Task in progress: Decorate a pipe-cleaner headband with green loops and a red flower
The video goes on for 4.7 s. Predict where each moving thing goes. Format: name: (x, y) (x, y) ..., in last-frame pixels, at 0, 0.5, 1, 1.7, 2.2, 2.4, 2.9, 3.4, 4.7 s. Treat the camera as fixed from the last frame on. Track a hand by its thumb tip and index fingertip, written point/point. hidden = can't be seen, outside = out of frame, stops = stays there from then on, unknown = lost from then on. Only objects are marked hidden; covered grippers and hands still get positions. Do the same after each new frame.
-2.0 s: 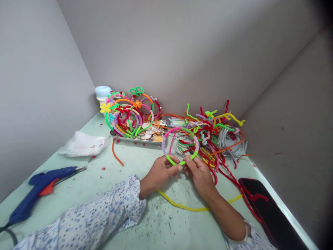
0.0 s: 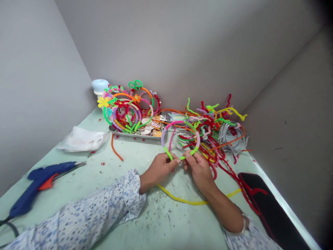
left hand: (182, 161)/(181, 166) (183, 163)/(182, 164) (182, 162)/(179, 165) (180, 162)/(179, 164) (179, 163)/(178, 165) (181, 165)/(179, 160) (180, 162)/(179, 164) (181, 162)/(179, 163) (177, 165)/(177, 170)

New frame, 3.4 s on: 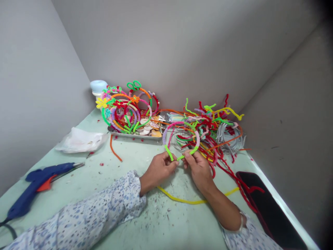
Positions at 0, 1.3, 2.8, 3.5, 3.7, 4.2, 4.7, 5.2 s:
pink, lilac and green pipe-cleaner headband: (181, 140) (182, 141) (181, 141) (188, 138) (187, 136) (185, 137) (182, 138) (181, 139)
left hand: (179, 162)/(177, 163) (175, 165)/(176, 170) (172, 166)/(173, 169) (176, 163)/(178, 159) (179, 161)/(180, 161) (179, 160)/(178, 160) (178, 159)/(178, 160) (175, 161)/(177, 162)
right hand: (187, 153)/(184, 157) (185, 156)/(183, 159) (181, 159)/(181, 160) (190, 154)/(187, 157) (190, 153)/(187, 155) (187, 153)/(184, 155) stops

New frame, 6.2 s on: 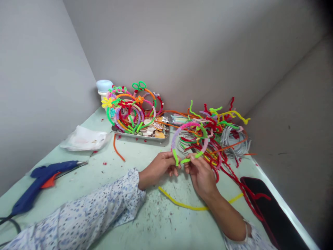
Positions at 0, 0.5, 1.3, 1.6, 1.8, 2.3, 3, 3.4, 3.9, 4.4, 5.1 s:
pink, lilac and green pipe-cleaner headband: (189, 142) (190, 145) (193, 149) (194, 151) (195, 153) (197, 153) (198, 153) (197, 153) (198, 152) (199, 148) (186, 144)
left hand: (181, 163)/(182, 164) (180, 166)/(183, 170) (183, 170)/(182, 172) (185, 171)/(184, 174) (185, 171)/(185, 174) (186, 170)/(185, 175) (184, 171)/(184, 174) (185, 170)/(184, 174) (185, 170)/(184, 173) (181, 164)/(182, 162) (183, 163)/(182, 160)

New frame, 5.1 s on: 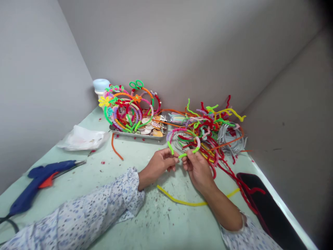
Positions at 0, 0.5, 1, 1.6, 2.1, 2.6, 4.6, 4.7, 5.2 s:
pink, lilac and green pipe-cleaner headband: (184, 142) (184, 142) (184, 142) (186, 139) (183, 140) (171, 153) (160, 146) (165, 144) (164, 139)
scissors with yellow and red handles: hidden hidden hidden hidden (206, 156) (206, 156) hidden (195, 159) (184, 161)
left hand: (180, 160)/(179, 157) (180, 157)/(181, 157) (181, 158)/(181, 157) (181, 157)/(182, 153) (171, 145)/(174, 147) (165, 139)/(165, 144) (161, 143)/(163, 141) (162, 145)/(162, 144) (164, 149)/(160, 152)
right hand: (188, 151)/(186, 155) (189, 152)/(184, 153) (190, 152)/(186, 154) (191, 152)/(188, 154) (191, 152)/(188, 155) (182, 160)/(180, 163) unknown

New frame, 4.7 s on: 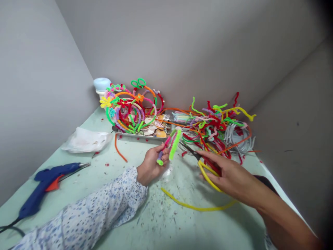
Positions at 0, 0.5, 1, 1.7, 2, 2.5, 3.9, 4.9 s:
pink, lilac and green pipe-cleaner headband: (170, 146) (169, 141) (179, 148) (178, 145) (182, 148) (179, 146) (183, 150) (181, 149)
scissors with yellow and red handles: (202, 162) (190, 163) (188, 164) (186, 165) (187, 165) (186, 165) (189, 164) (186, 165)
left hand: (167, 147)/(166, 146) (169, 151)/(165, 155) (171, 154)/(170, 157) (173, 155)/(168, 161) stops
right hand: (202, 171)/(196, 152) (190, 168)/(186, 154) (189, 168)/(185, 154) (189, 170)/(184, 156) (189, 170)/(184, 157) stops

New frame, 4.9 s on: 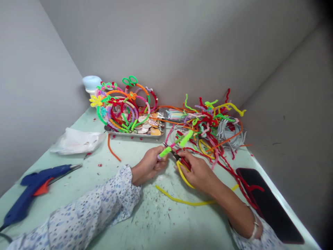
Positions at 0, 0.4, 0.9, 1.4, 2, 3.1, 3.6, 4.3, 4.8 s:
pink, lilac and green pipe-cleaner headband: (174, 146) (179, 148) (175, 146) (163, 137) (161, 137) (165, 139) (166, 140) (169, 142) (170, 144)

